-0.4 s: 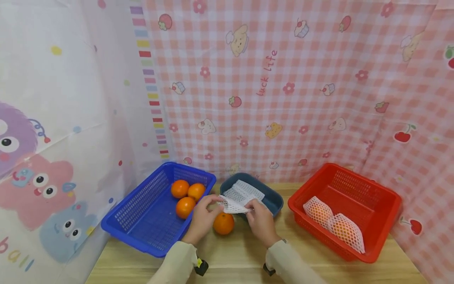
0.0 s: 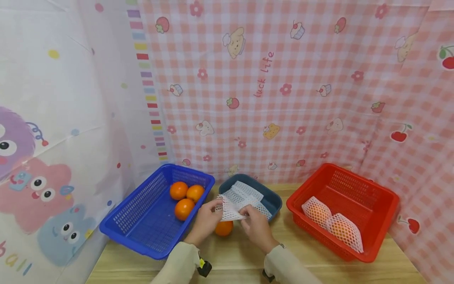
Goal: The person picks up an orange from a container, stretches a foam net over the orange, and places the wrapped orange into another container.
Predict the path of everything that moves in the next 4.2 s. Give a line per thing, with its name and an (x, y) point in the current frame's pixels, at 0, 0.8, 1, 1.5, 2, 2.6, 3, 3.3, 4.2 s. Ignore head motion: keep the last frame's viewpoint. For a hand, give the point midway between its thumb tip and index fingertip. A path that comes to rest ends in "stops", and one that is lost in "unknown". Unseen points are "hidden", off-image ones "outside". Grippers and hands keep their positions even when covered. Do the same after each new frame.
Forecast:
orange: (223, 226) (223, 226) (223, 226) (223, 226) (223, 226) (223, 226) (222, 224) (222, 222) (222, 205)
white foam net: (231, 209) (232, 217) (232, 218) (236, 219) (236, 220) (240, 225) (241, 225) (242, 228) (243, 232)
left hand: (223, 203) (231, 208) (230, 209) (229, 211) (230, 210) (226, 205) (222, 212) (224, 216) (219, 199)
right hand: (240, 213) (228, 209) (231, 210) (234, 210) (232, 213) (235, 218) (237, 219) (237, 221) (239, 225)

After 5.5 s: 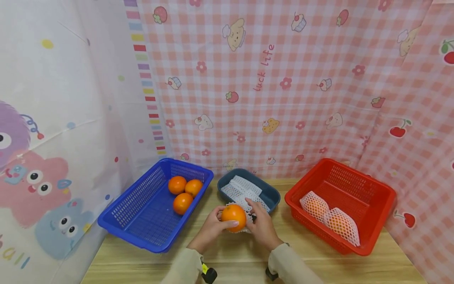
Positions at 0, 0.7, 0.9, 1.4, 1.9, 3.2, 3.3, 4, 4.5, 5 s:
orange: (233, 218) (226, 215) (224, 213) (231, 210) (229, 214) (229, 208) (228, 209) (232, 221) (237, 223) (241, 223)
white foam net: (245, 219) (235, 214) (231, 211) (234, 205) (231, 209) (229, 209) (228, 210) (230, 222) (235, 223) (239, 223)
left hand: (233, 210) (227, 207) (226, 207) (226, 204) (226, 203) (222, 204) (222, 206) (227, 211) (216, 198) (196, 192)
right hand: (241, 208) (237, 211) (235, 213) (243, 205) (239, 206) (229, 218) (234, 215) (228, 219) (232, 219) (235, 220)

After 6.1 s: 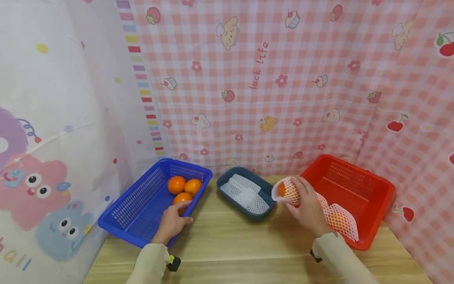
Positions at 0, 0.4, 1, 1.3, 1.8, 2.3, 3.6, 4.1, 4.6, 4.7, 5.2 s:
orange: (288, 191) (324, 188) (348, 196) (350, 196) (347, 196) (339, 201) (342, 209) stops
white foam net: (287, 191) (321, 187) (346, 195) (348, 195) (346, 196) (339, 201) (343, 209) stops
left hand: (192, 207) (192, 206) (192, 206) (192, 206) (192, 206) (192, 206) (192, 206) (191, 203) (177, 187) (175, 187) (184, 198)
right hand: (282, 188) (318, 184) (342, 192) (344, 193) (341, 193) (336, 198) (288, 204) stops

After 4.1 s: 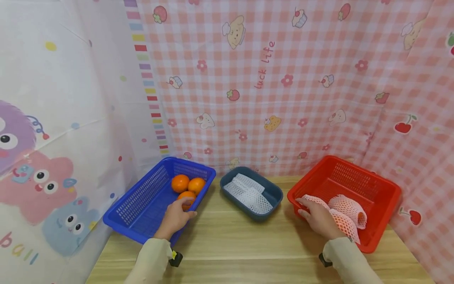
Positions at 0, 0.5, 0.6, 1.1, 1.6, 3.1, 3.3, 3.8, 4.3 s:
orange: (187, 200) (187, 200) (187, 200) (187, 200) (187, 200) (199, 184) (210, 188) (223, 206) (226, 218)
left hand: (195, 202) (181, 186) (179, 185) (187, 196) (191, 197) (202, 180) (212, 183) (225, 199) (227, 208)

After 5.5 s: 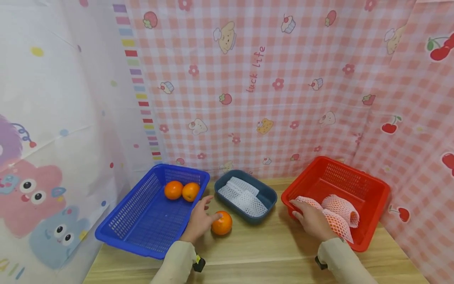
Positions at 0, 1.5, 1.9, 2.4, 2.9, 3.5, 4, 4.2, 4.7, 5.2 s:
white foam net: (250, 203) (250, 203) (250, 203) (250, 203) (246, 201) (245, 200) (246, 197) (245, 196) (241, 194) (232, 200)
left hand: (217, 202) (195, 203) (195, 203) (195, 203) (194, 203) (194, 203) (194, 203) (194, 203) (199, 201) (219, 196)
right hand: (287, 205) (287, 205) (281, 197) (258, 189) (245, 196) (244, 203) (248, 197) (250, 194) (249, 194) (241, 204)

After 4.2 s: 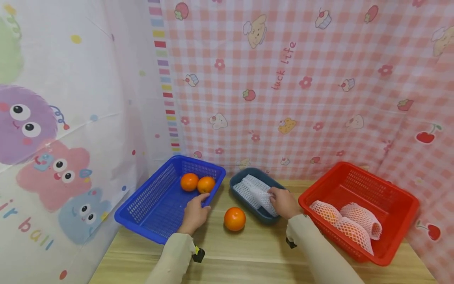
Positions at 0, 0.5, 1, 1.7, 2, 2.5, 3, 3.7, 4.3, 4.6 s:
orange: (235, 219) (235, 219) (235, 219) (235, 219) (235, 219) (235, 219) (235, 219) (234, 218) (231, 213) (232, 202)
white foam net: (260, 195) (257, 193) (249, 198) (250, 209) (248, 212) (248, 212) (248, 219) stops
left hand: (209, 197) (214, 195) (235, 192) (243, 200) (248, 202) (242, 205) (243, 206) (234, 209) (231, 206) (231, 196)
right hand: (265, 193) (265, 193) (257, 203) (249, 196) (246, 200) (250, 201) (245, 208) (248, 211) stops

